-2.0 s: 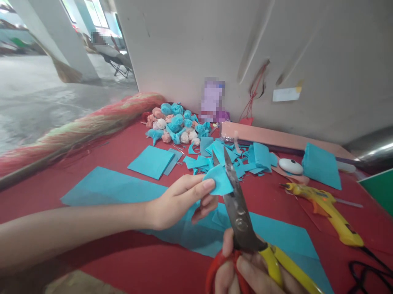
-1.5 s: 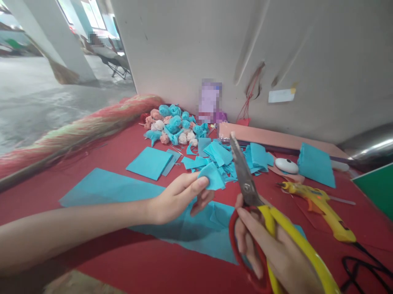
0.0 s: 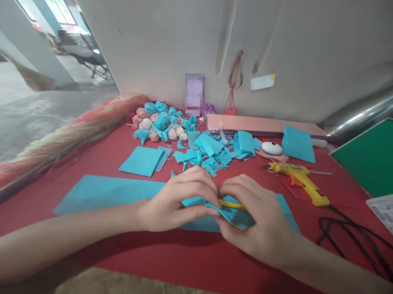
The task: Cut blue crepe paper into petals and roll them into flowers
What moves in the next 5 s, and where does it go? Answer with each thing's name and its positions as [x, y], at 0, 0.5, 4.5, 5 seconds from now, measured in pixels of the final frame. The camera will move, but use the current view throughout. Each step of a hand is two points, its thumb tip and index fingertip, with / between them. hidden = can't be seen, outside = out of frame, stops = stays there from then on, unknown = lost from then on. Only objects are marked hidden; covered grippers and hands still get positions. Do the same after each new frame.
right hand: [221, 210]/[219, 202] [223, 213]/[223, 233] [228, 218]/[232, 238] [227, 214]/[226, 234]

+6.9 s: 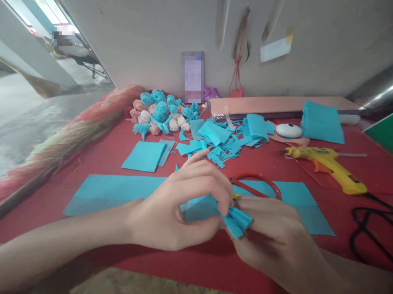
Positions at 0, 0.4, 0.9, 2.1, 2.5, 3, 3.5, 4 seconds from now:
scissors with red and yellow handles: [236, 185] [236, 185] [236, 185] [236, 185] [236, 185] [236, 185] [236, 185] [224, 191]
small folded blue crepe paper piece: [236, 220] [233, 211] [232, 202] [237, 224] [237, 218] [234, 212] [208, 167] [191, 160]
left hand: [216, 211]/[225, 219] [218, 208]/[225, 216] [219, 203]/[224, 203] [229, 229]/[260, 238] [229, 221]/[276, 231] [228, 222]/[264, 219] [210, 178]/[231, 172] [196, 172]/[206, 167]
right hand: [234, 217]/[245, 247] [230, 213]/[224, 231] [227, 213]/[231, 241] [233, 224]/[243, 269] [228, 223]/[245, 269] [226, 215]/[240, 265] [237, 204]/[224, 196] [262, 200]/[231, 180]

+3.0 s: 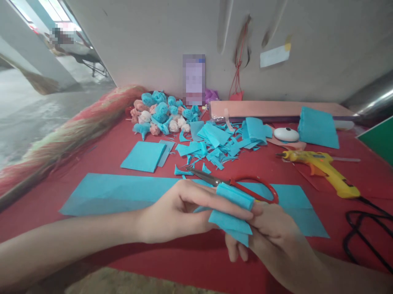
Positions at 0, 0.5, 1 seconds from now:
scissors with red and yellow handles: [227, 181] [227, 181] [222, 192]
small folded blue crepe paper piece: [233, 212] [209, 168] [193, 161]
left hand: [228, 222]/[262, 219] [210, 179]/[232, 174] [197, 173]/[210, 168]
right hand: [225, 215]/[238, 265] [236, 205]/[223, 197] [259, 202]/[229, 182]

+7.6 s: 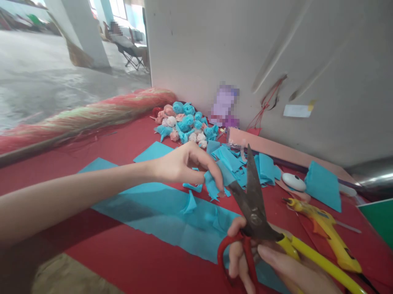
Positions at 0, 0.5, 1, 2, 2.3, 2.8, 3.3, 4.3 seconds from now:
scissors with red and yellow handles: [259, 230] [257, 231] [269, 229] [258, 222] stops
small folded blue crepe paper piece: [218, 176] [217, 176] [217, 176] [256, 235] [258, 238] [259, 238] [257, 239] [255, 241]
left hand: [204, 183]/[223, 195] [202, 180]/[221, 192] [203, 181]/[223, 192] [245, 244]/[267, 275] [257, 249]/[279, 286] [255, 255]/[274, 279] [250, 254]/[264, 277] [237, 241]/[263, 267]
right hand: [252, 239]/[227, 242] [241, 229]/[224, 241] [254, 220]/[243, 238] [285, 254]/[280, 257] [287, 258]/[282, 264] unknown

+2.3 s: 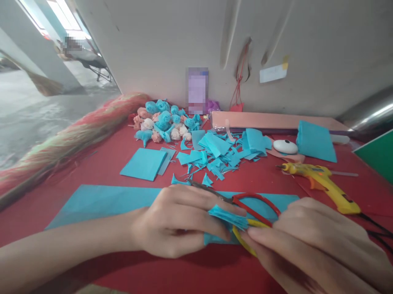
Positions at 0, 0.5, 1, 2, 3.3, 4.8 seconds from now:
small folded blue crepe paper piece: [228, 217] [228, 217] [228, 218] [227, 221] [219, 218] [224, 220]
left hand: [221, 231]/[248, 260] [220, 236]/[245, 254] [219, 237]/[237, 254] [212, 226]/[232, 245] [212, 215]/[225, 217] [205, 217]/[220, 244]

